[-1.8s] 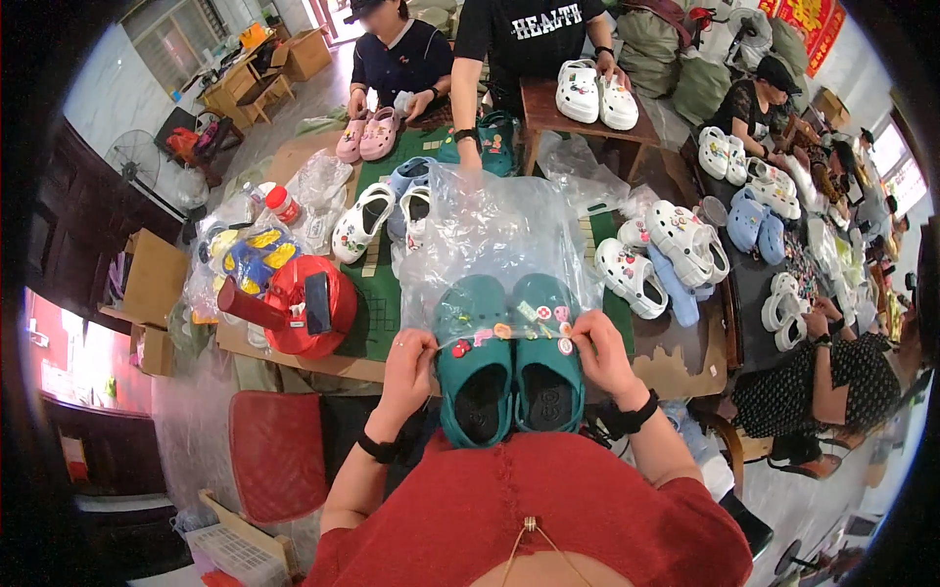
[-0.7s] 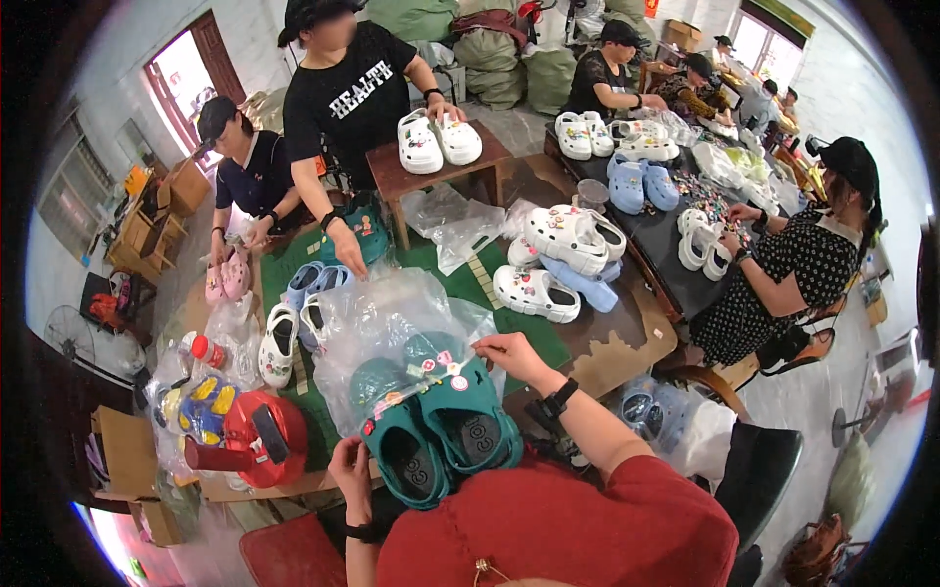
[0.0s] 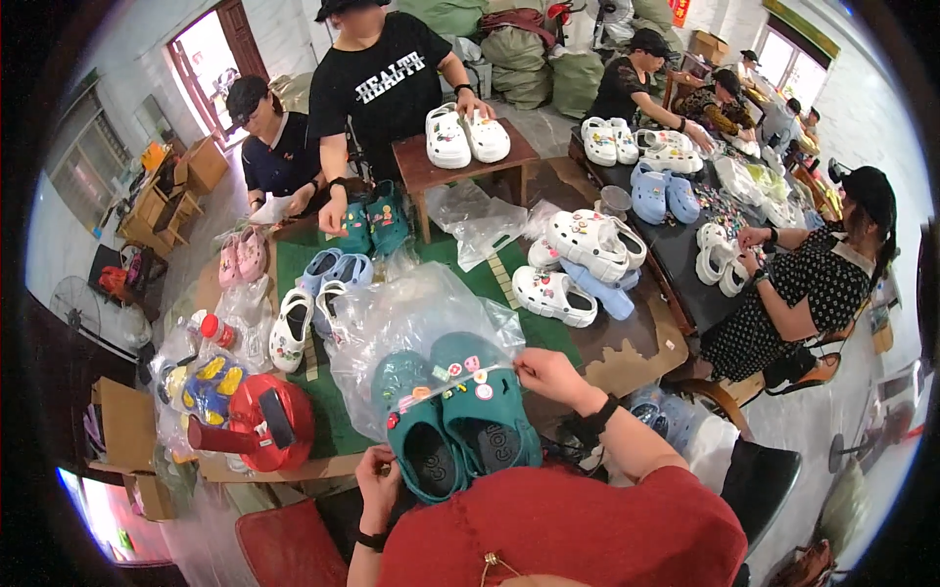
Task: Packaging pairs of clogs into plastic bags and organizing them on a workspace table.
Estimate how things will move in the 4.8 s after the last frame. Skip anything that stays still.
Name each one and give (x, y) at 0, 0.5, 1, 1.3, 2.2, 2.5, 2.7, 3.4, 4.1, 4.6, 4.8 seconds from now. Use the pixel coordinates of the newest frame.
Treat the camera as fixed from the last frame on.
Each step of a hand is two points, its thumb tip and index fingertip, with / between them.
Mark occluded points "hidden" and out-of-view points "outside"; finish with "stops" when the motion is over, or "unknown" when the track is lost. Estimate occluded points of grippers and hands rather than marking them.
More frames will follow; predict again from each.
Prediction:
pair of teal clogs with charms: (452, 412) (447, 420) (439, 407) (437, 407) (434, 409) (439, 403) (443, 401) (427, 395) (428, 398) (426, 396) (424, 389)
clear plastic bag: (419, 338) (424, 347) (410, 345) (408, 346) (407, 356) (415, 342) (416, 340) (408, 355) (415, 366) stops
left hand: (392, 461)/(389, 460) (389, 475)/(383, 475) (385, 444)/(378, 429) (377, 435)/(373, 424) (368, 433)/(370, 432) (368, 408)/(371, 405) (373, 405)/(379, 400) (403, 423)/(390, 411) (432, 471)/(386, 434) (430, 470)/(380, 425) (423, 462)/(372, 425)
right hand: (521, 374)/(519, 367) (530, 420)/(528, 415) (502, 376)/(500, 371) (497, 371)/(494, 364) (493, 420)/(489, 402) (476, 493)/(450, 454) (456, 491)/(444, 457) (442, 480)/(428, 448) (509, 464)/(500, 389) (495, 467)/(486, 392) (493, 453)/(496, 391)

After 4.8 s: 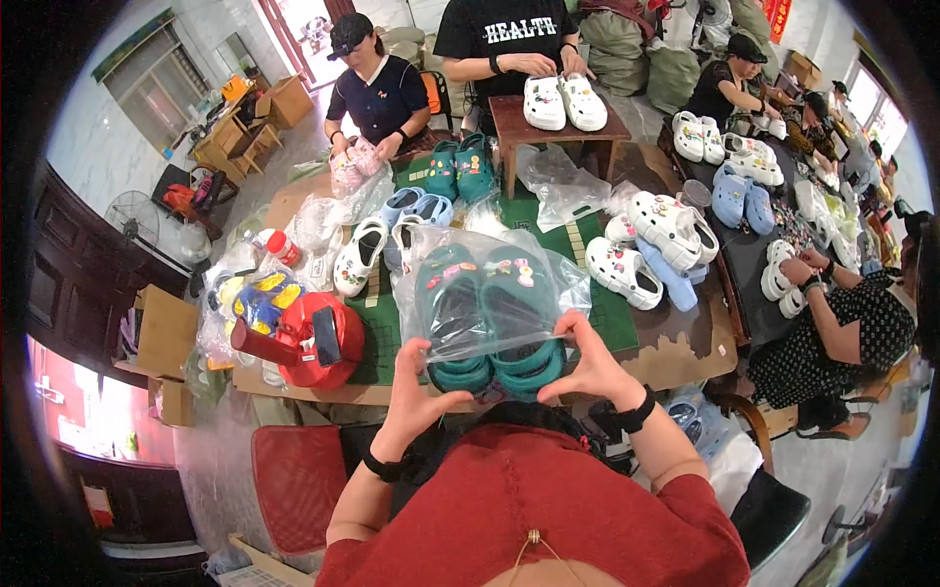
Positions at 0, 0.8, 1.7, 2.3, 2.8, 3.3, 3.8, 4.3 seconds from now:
pair of teal clogs with charms: (488, 318) (490, 301) (487, 300) (495, 299) (489, 294) (476, 298) (508, 336) (707, 438)
clear plastic bag: (489, 292) (488, 285) (490, 292) (496, 293) (490, 293) (475, 300) (505, 338) (698, 442)
left hand: (467, 394)/(427, 345) (462, 362)/(425, 340) (439, 364)/(416, 358) (454, 367)/(431, 361) (447, 366)/(431, 362) (431, 372)/(423, 363) (443, 408)/(440, 413) (555, 438)/(561, 432)
right hand: (540, 397)/(558, 335) (568, 338)/(582, 300) (580, 332)/(578, 332) (529, 386)/(548, 357) (574, 351)/(580, 342) (499, 393)/(507, 348) (527, 387)/(543, 378) (697, 476)/(712, 481)

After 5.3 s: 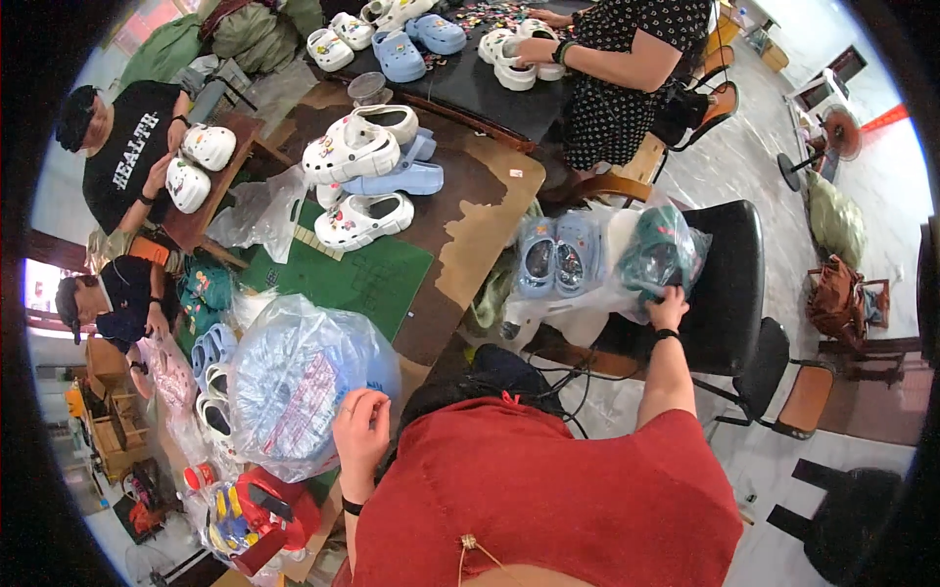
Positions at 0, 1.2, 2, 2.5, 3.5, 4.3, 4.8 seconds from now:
pair of teal clogs with charms: (658, 252) (142, 462) stops
clear plastic bag: (658, 255) (367, 119) stops
pair of white clogs with charms: (520, 53) (520, 53) (379, 216) (267, 333) (182, 544) stops
clear plastic bag with black print: hidden hidden hidden hidden (271, 427) (251, 455) (287, 446)
left hand: (385, 403)/(382, 401) (357, 423)/(351, 421) (354, 455)/(323, 448) (339, 466)/(261, 436) (342, 452)/(280, 433) (233, 488)/(241, 477) (242, 497)/(237, 490)
right hand: (656, 301)/(673, 288) (442, 232)/(426, 224) (400, 217)/(396, 211) (307, 342)/(306, 324) (262, 421)/(249, 413) (284, 369)/(277, 352) (322, 316)/(310, 310)

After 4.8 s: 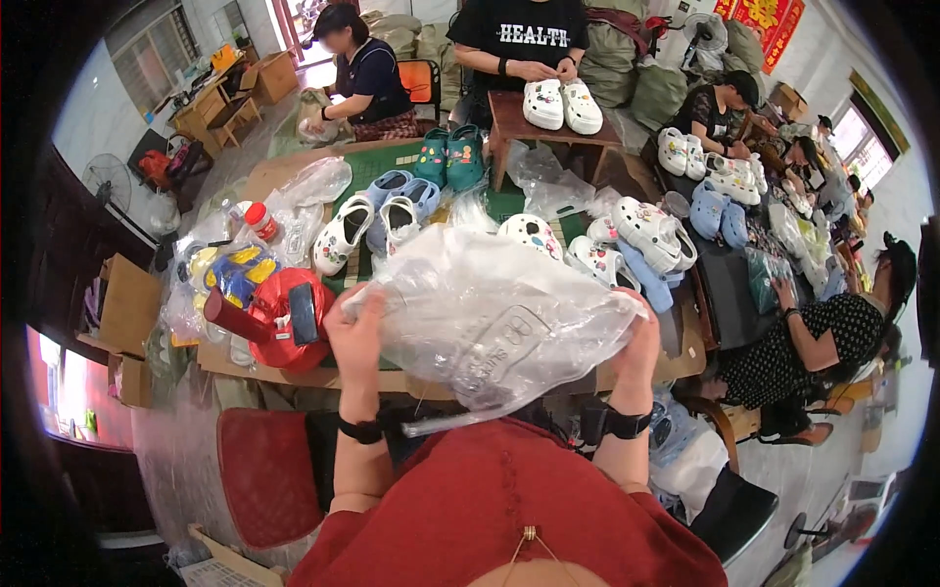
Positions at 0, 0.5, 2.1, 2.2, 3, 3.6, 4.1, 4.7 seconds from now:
pair of white clogs with charms: (507, 249) (507, 249) (507, 249) (507, 249) (601, 327) (632, 371) (577, 367) (595, 348)
clear plastic bag with black print: (492, 323) (532, 324) (482, 296) (471, 294) (458, 279) (482, 259) (448, 270) (477, 242)
left hand: (380, 292)/(375, 282) (413, 300)/(409, 279) (389, 279)/(400, 260) (369, 266)/(381, 249) (428, 259)/(426, 241) (532, 283)/(534, 263) (532, 300)/(536, 281) (502, 303)/(512, 285)
right hand: (625, 302)/(616, 289) (618, 323)/(616, 307) (599, 244)/(593, 230) (602, 249)/(594, 236) (606, 333)/(624, 337) (615, 391)/(634, 386) (567, 381)/(582, 375) (571, 377)/(587, 372)

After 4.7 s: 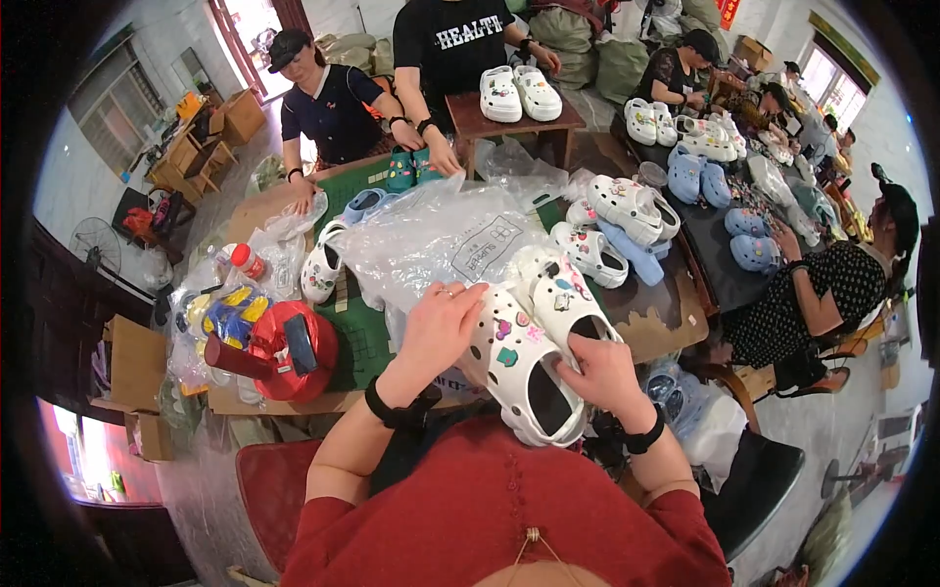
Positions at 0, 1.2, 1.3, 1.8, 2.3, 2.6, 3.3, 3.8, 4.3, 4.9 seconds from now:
pair of white clogs with charms: (543, 342) (484, 339) (483, 339) (482, 333) (482, 334) (484, 334) (498, 329) (494, 322) (496, 326) (496, 331)
clear plastic bag with black print: (444, 249) (467, 271) (465, 266) (457, 273) (459, 274) (459, 274) (455, 262) (442, 256) (441, 256) (458, 256)
left hand: (478, 305)/(486, 286) (453, 323)/(464, 304) (450, 326)/(458, 304) (397, 329)/(384, 306) (406, 315)/(390, 294) (395, 302)/(392, 293) (430, 342)/(426, 334) (435, 330)/(422, 323) (430, 318)/(430, 313) (426, 360)/(431, 355)
right hand: (560, 367)/(577, 360) (484, 374)/(503, 356) (492, 382)/(505, 360) (556, 279)/(551, 261) (553, 289)/(544, 274) (552, 294)/(547, 279) (574, 317)/(576, 314) (576, 305)/(571, 285) (568, 285)/(566, 280) (569, 324)/(570, 317)

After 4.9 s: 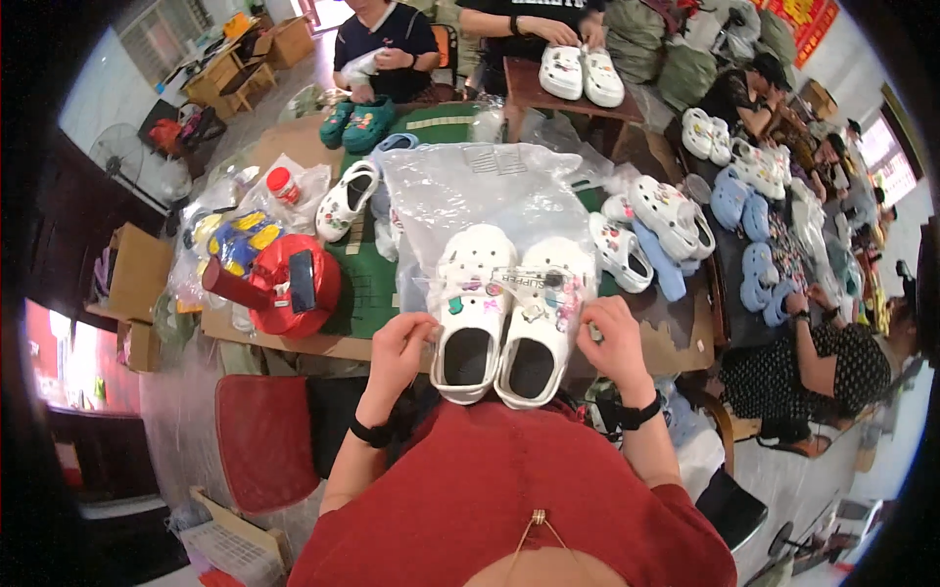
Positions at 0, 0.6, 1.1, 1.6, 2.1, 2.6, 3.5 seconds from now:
pair of white clogs with charms: (510, 316) (511, 318) (506, 318) (510, 314) (504, 327) (499, 306) (501, 274)
clear plastic bag with black print: (489, 227) (498, 231) (489, 241) (494, 238) (494, 273) (496, 272) (484, 254)
left hand: (430, 329)/(437, 324) (440, 299)/(430, 269) (423, 334)/(429, 318) (443, 336)/(435, 304) (424, 360)/(424, 344) (423, 330)/(426, 314) (486, 376)/(445, 303)
right hand: (587, 327)/(589, 321) (582, 331)/(587, 324) (581, 337)/(584, 324) (581, 325)/(589, 305) (586, 363)/(587, 351) (553, 379)/(571, 329) (536, 339)/(578, 263)

